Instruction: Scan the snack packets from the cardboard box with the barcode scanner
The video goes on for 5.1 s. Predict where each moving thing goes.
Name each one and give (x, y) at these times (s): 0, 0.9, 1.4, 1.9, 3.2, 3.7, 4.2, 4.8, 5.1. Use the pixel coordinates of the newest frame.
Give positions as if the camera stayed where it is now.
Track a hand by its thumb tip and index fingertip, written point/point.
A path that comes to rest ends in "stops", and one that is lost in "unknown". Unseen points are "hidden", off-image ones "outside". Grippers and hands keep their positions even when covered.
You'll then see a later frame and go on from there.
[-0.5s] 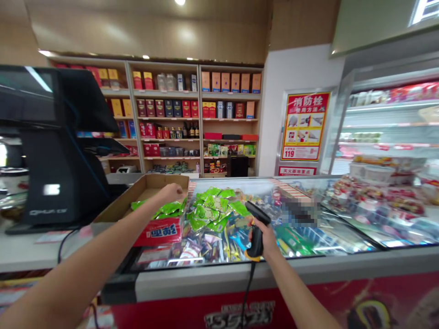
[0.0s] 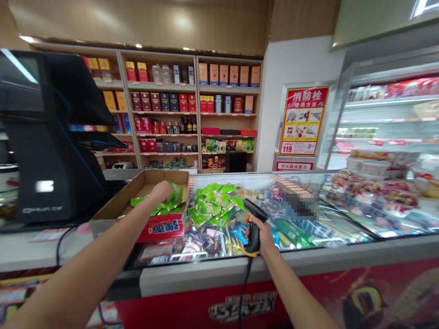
black and yellow barcode scanner: (254, 225) (243, 209) (215, 234) (230, 218) (235, 195) (237, 198) (238, 197) (233, 201) (234, 201)
green snack packet: hidden hidden (175, 201) (175, 201) (175, 201) (178, 190) (213, 186) (207, 190) (208, 191)
right hand: (250, 216)/(249, 220) (236, 201)/(235, 207) (206, 221)/(205, 231) (223, 208)/(222, 216) (231, 189)/(231, 193) (234, 192)/(233, 195) (236, 191)/(233, 194) (228, 197)/(227, 200) (228, 197)/(228, 203)

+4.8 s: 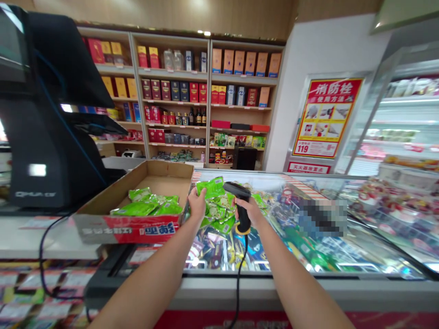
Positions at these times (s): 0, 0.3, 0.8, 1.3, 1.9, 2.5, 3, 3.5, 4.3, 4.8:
black and yellow barcode scanner: (241, 206) (241, 205) (254, 197) (284, 200) (238, 199) (241, 205) (240, 203) (241, 204) (240, 205) (252, 198)
green snack packet: (211, 189) (212, 190) (217, 193) (241, 191) hidden hidden hidden hidden hidden hidden
green snack packet: hidden hidden hidden hidden hidden (170, 204) (178, 178) (212, 184) (211, 190) (214, 194)
left hand: (205, 189)/(205, 189) (206, 189)/(206, 189) (216, 190)/(212, 194) (237, 190)/(233, 188) (168, 199)/(165, 197) (167, 212)/(160, 207) (178, 176)/(178, 175) (213, 187)/(206, 182) (207, 188)/(204, 186) (210, 189)/(208, 190)
right hand: (235, 199)/(234, 203) (235, 200)/(234, 206) (250, 188)/(248, 193) (281, 192)/(278, 197) (234, 192)/(233, 196) (236, 197)/(235, 201) (235, 198)/(233, 201) (236, 197)/(234, 201) (233, 200)/(234, 206) (248, 189)/(248, 194)

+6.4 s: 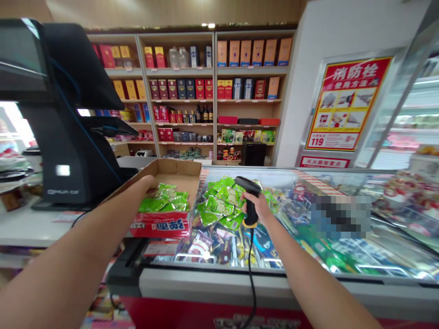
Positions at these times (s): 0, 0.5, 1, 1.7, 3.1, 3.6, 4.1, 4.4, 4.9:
black and yellow barcode scanner: (250, 199) (250, 200) (250, 200) (247, 202) (293, 195) (253, 193) (254, 199) stops
green snack packet: hidden (159, 179) (217, 173) (217, 190) (255, 186) hidden hidden hidden hidden
green snack packet: hidden hidden hidden hidden hidden hidden hidden (189, 165) (209, 193)
right hand: (244, 193)/(243, 197) (243, 194)/(243, 198) (244, 193)/(243, 197) (240, 199)/(240, 202) (286, 186)/(284, 191) (248, 186)/(247, 190) (248, 193)/(248, 197) stops

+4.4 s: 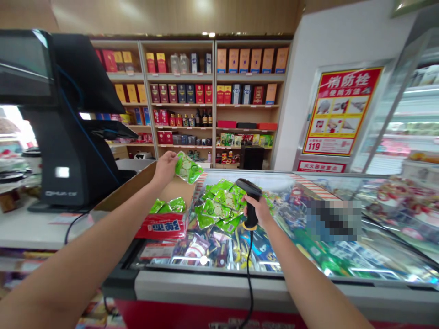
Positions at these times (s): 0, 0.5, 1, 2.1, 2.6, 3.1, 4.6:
black and yellow barcode scanner: (250, 202) (250, 203) (244, 209) (269, 193) (261, 196) (257, 198) (244, 211)
green snack packet: (187, 168) (207, 196) (206, 199) (234, 182) (229, 187) (229, 187) hidden
green snack packet: hidden hidden hidden hidden hidden (170, 204) (220, 184)
left hand: (180, 158)/(178, 160) (218, 187)/(220, 185) (215, 191)/(217, 189) (228, 179)/(227, 179) (211, 183)/(208, 184) (180, 199)/(177, 198) (216, 185)/(214, 185)
right hand: (244, 196)/(244, 200) (245, 198)/(242, 201) (237, 205)/(234, 207) (268, 185)/(264, 189) (259, 188)/(257, 192) (254, 191)/(253, 194) (235, 207)/(236, 209)

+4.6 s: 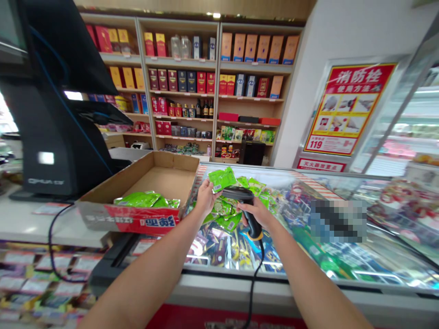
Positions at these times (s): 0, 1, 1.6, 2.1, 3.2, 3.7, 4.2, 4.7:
black and yellow barcode scanner: (246, 208) (265, 194) (263, 194) (261, 195) (259, 197) (251, 203) (251, 202) (262, 195)
green snack packet: (222, 179) (240, 189) (249, 237) stops
green snack packet: hidden hidden hidden (145, 198) (222, 182) (217, 181) (218, 181) (237, 198)
left hand: (216, 180)/(214, 180) (230, 188)/(229, 187) (214, 178)/(215, 180) (157, 195)/(158, 190) (216, 182)/(213, 178) (217, 181)/(213, 173) (218, 182)/(212, 173) (235, 197)/(231, 190)
right hand: (237, 204)/(238, 206) (263, 185)/(261, 189) (260, 187)/(258, 190) (258, 187)/(256, 190) (255, 189)/(252, 193) (244, 195)/(242, 200) (245, 195)/(244, 203) (260, 186)/(255, 191)

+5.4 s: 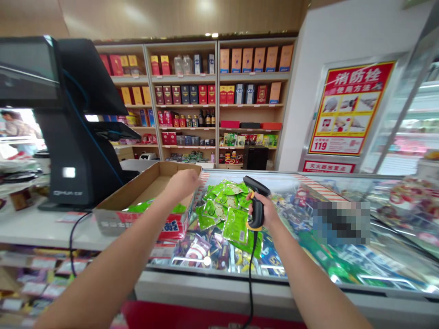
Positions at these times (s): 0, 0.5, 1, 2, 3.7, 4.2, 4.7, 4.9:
black and yellow barcode scanner: (257, 201) (255, 202) (255, 203) (251, 208) (253, 205) stops
green snack packet: hidden (178, 205) (193, 201) (222, 195) (224, 210) stops
green snack packet: hidden hidden hidden hidden hidden (134, 205) (186, 165) (222, 184)
left hand: (202, 184)/(197, 182) (177, 200)/(171, 199) unknown
right hand: (253, 192)/(249, 198) (251, 194)/(248, 198) (251, 194)/(248, 198) (243, 203)/(244, 209) (246, 198)/(245, 203) stops

